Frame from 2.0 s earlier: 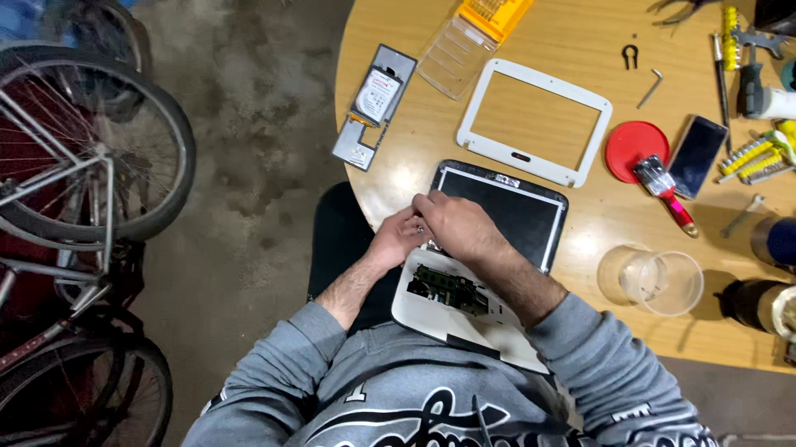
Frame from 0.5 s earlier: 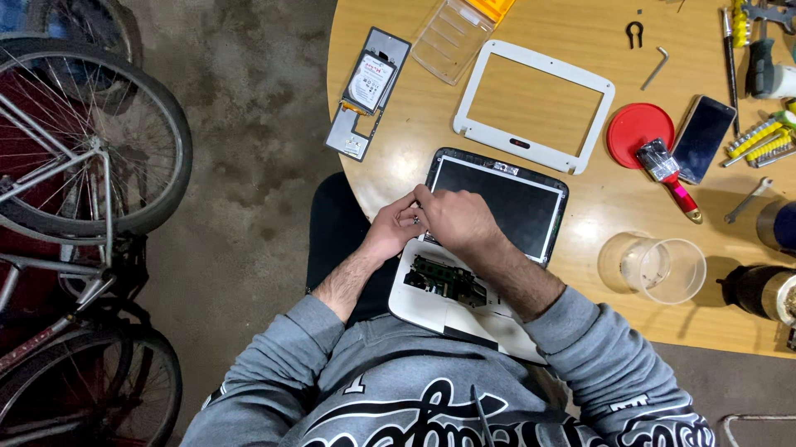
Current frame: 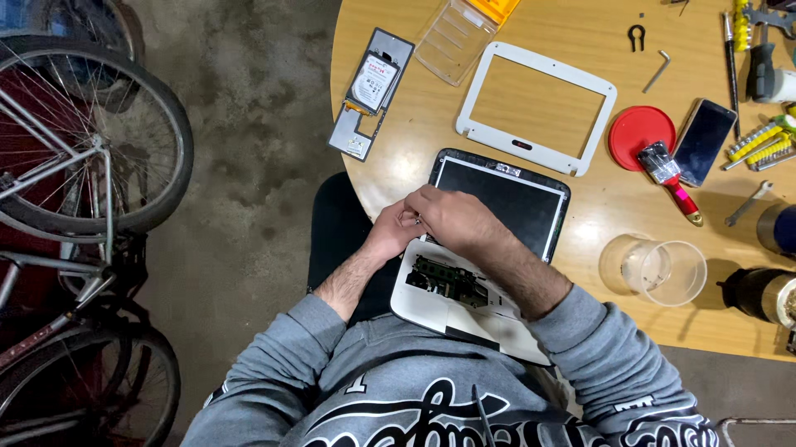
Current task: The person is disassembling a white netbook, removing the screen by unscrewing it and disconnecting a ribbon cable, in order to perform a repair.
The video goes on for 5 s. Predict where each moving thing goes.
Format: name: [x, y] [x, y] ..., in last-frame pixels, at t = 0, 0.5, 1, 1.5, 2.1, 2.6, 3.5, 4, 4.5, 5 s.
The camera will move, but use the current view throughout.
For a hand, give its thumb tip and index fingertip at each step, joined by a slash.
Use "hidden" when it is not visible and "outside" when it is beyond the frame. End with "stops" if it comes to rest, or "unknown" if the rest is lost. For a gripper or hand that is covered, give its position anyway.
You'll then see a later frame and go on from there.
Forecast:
orange-handled screwdriver: [419, 219] [420, 220] [422, 219] [466, 211] [590, 291] [692, 307] [678, 292] [557, 276] [564, 282] [563, 281]
left hand: [430, 225]/[430, 203] [428, 224]/[432, 202] [432, 226]/[429, 189] [428, 230]/[427, 187] stops
right hand: [423, 215]/[416, 205] [423, 223]/[417, 210] [426, 209]/[426, 199] [464, 218]/[459, 204] [577, 290]/[589, 294] [686, 311]/[697, 307] [662, 287]/[665, 279] [548, 278]/[554, 264] stops

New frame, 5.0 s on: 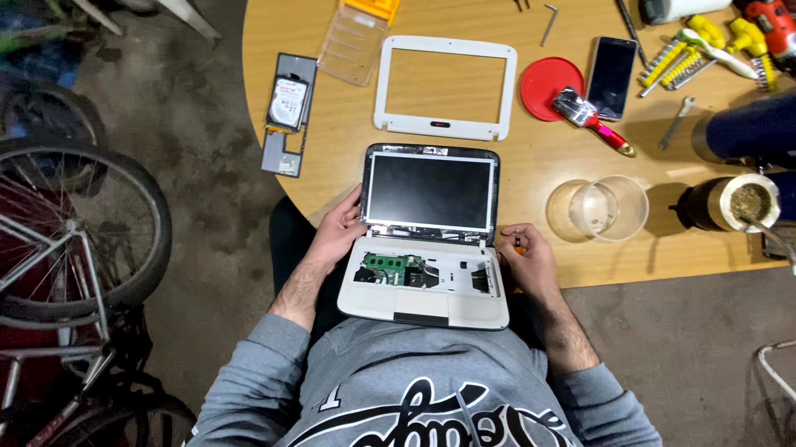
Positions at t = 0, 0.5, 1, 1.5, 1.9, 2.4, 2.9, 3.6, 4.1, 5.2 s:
orange-handled screwdriver: [519, 245] [515, 240] [513, 246] [512, 241] [513, 251] [518, 239] [510, 241] [502, 233] [504, 228] [506, 227]
left hand: [364, 231]/[361, 185] [361, 233]/[358, 186] [360, 232]/[356, 187] [361, 233]/[357, 187] [363, 235]/[358, 186] [350, 213]/[351, 187] [357, 227]/[363, 206] [362, 229]/[364, 213] stops
right hand: [503, 244]/[505, 231] [495, 236]/[502, 227] [488, 247]/[491, 238] [489, 240]/[492, 238] [521, 230]/[516, 214] [503, 239]/[507, 215] [492, 243]/[489, 225] [499, 241]/[492, 227] [492, 235]/[496, 221] [494, 234]/[496, 227]

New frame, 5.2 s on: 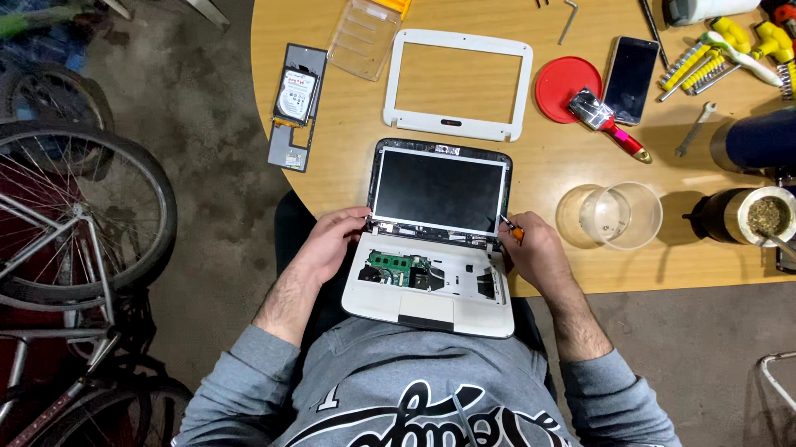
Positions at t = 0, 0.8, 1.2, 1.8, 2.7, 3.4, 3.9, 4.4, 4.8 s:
LCD screen panel: [439, 191] [434, 191] [434, 191] [435, 195] [438, 209] [438, 260] stops
orange-handled screwdriver: [515, 230] [521, 232] [528, 223] [521, 221] [525, 225] [523, 243] [515, 247] stops
left hand: [369, 222]/[374, 212] [368, 221]/[366, 214] [369, 222]/[369, 214] [371, 226]/[372, 211] [370, 233]/[365, 222] [366, 246]/[370, 241] [361, 241]/[369, 236] [444, 236]/[447, 225] [452, 239]/[451, 231]
right hand: [502, 237]/[504, 230] [503, 225]/[504, 221] [504, 222]/[504, 217] [499, 225]/[501, 211] [500, 230]/[505, 221] [497, 249]/[497, 245] [491, 249]/[491, 245] [492, 249]/[491, 245] [498, 249]/[491, 242]

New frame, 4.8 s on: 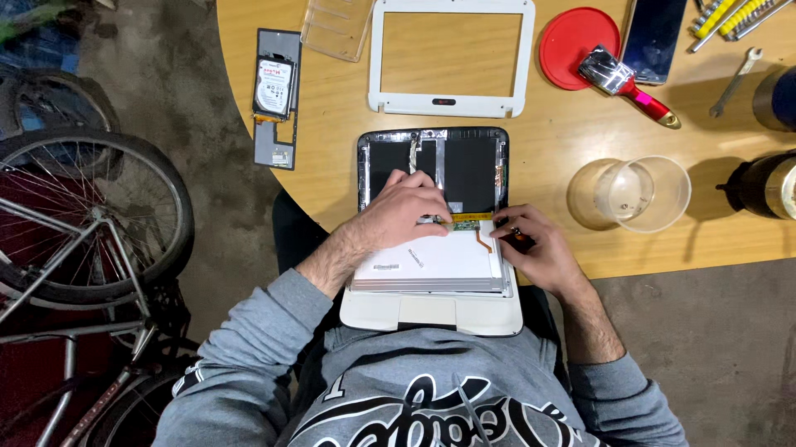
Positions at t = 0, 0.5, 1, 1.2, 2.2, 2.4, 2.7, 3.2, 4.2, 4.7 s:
orange-handled screwdriver: [516, 233] [518, 233] [517, 232] [515, 231] [506, 217] [505, 219] [504, 220] [502, 218] [499, 205] [487, 209]
left hand: [448, 234]/[447, 225] [450, 231]/[444, 226] [451, 226]/[439, 227] [450, 217]/[439, 219] [454, 218]/[447, 219] [455, 217]/[446, 219] [455, 214]/[448, 218] [456, 215]/[445, 218] [442, 227]/[446, 220] [439, 228]/[450, 218]
right hand: [500, 240]/[492, 233] [499, 245]/[494, 236] [498, 244]/[494, 236] [500, 244]/[494, 237] [481, 228]/[491, 214] [484, 230]/[490, 215] [485, 231]/[488, 217] [486, 232]/[488, 221] [490, 202]/[500, 199] [466, 221]/[487, 199]

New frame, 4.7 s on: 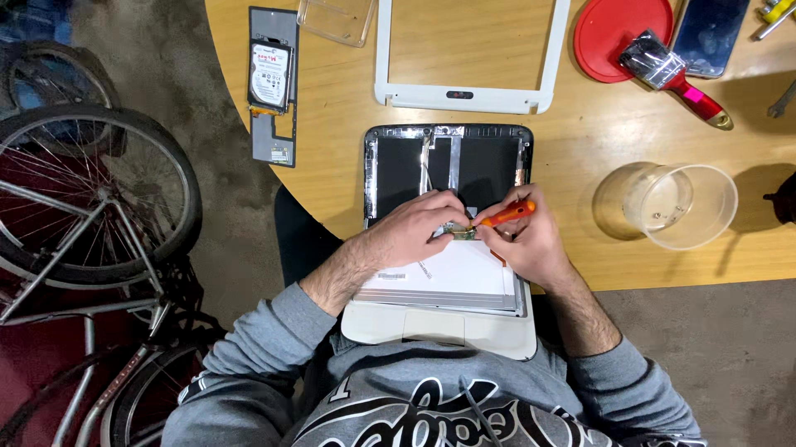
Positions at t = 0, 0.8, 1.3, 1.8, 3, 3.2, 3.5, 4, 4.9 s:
LCD screen panel: [438, 267] [438, 268] [437, 265] [440, 266] [442, 203] [438, 202] [439, 197] [438, 264] [435, 277]
orange-handled screwdriver: [504, 216] [522, 220] [538, 239] [522, 259] [539, 220] [537, 221] [540, 213] [553, 258] [539, 283]
left hand: [450, 236]/[463, 225] [446, 228]/[462, 212] [401, 234]/[403, 214] [407, 237]/[407, 220] [368, 225]/[375, 208] [362, 219]/[368, 204] [364, 216]/[365, 200] [349, 230]/[354, 246] [351, 251]/[363, 249]
right hand: [481, 229]/[504, 205] [490, 228]/[519, 214] [523, 240]/[518, 229] [509, 254]/[503, 247] [516, 226]/[534, 243] [513, 227]/[532, 241] [515, 218]/[527, 227] [511, 250]/[528, 259] [504, 269]/[509, 261]

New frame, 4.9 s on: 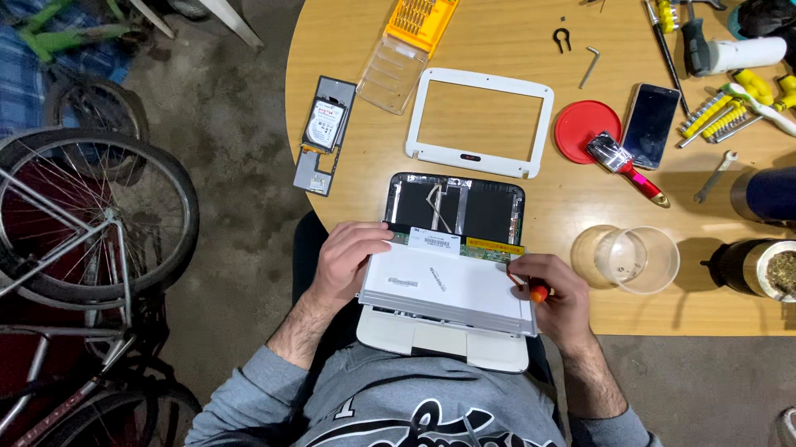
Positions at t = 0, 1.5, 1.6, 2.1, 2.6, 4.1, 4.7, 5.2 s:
white netbook: [449, 271] [449, 271] [449, 271] [449, 271] [449, 271] [449, 267] [456, 253] [457, 253]
LCD screen panel: [449, 279] [469, 181] [473, 171] [479, 140] [483, 125] stops
orange-handled screwdriver: [532, 291] [551, 210] [553, 200] [547, 175] [549, 164] [532, 253] [540, 235] [536, 244]
left hand: [384, 248]/[392, 251] [407, 208]/[404, 187] [411, 196]/[408, 175] [415, 168]/[413, 144] [419, 150]/[421, 127] [385, 236]/[389, 231] [389, 220]/[395, 211] [387, 229]/[392, 204]
right hand: [504, 279]/[509, 272] [526, 217]/[536, 198] [527, 207]/[538, 191] [532, 183]/[543, 165] [531, 168]/[542, 159] [519, 253]/[530, 238] [526, 235]/[536, 225] [521, 250]/[529, 235]

